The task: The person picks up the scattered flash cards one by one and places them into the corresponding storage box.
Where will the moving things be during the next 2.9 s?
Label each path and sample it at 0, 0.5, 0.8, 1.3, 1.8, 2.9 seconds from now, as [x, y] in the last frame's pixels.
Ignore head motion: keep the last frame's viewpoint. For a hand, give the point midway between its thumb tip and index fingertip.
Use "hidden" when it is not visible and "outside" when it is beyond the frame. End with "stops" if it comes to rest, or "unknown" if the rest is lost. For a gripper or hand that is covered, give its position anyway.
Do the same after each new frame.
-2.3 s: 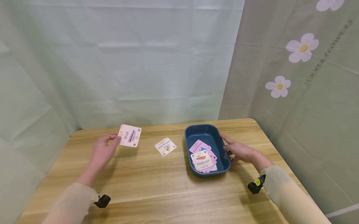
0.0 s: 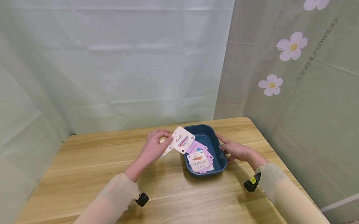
ship flash card: [182, 139] [192, 142] [196, 142] [198, 144] [200, 151] [200, 156]
left hand: [166, 140] [177, 140] [180, 140] [184, 140] [188, 144] [188, 142]

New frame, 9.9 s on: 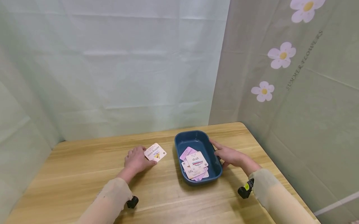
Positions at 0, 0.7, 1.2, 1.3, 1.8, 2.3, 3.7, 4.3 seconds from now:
flash card with yellow picture: [155, 153] [155, 153] [154, 153] [153, 153] [152, 150] [153, 143] [186, 138] [192, 144]
left hand: [144, 156] [142, 154] [138, 152] [138, 152] [136, 149] [138, 142] [173, 138] [178, 140]

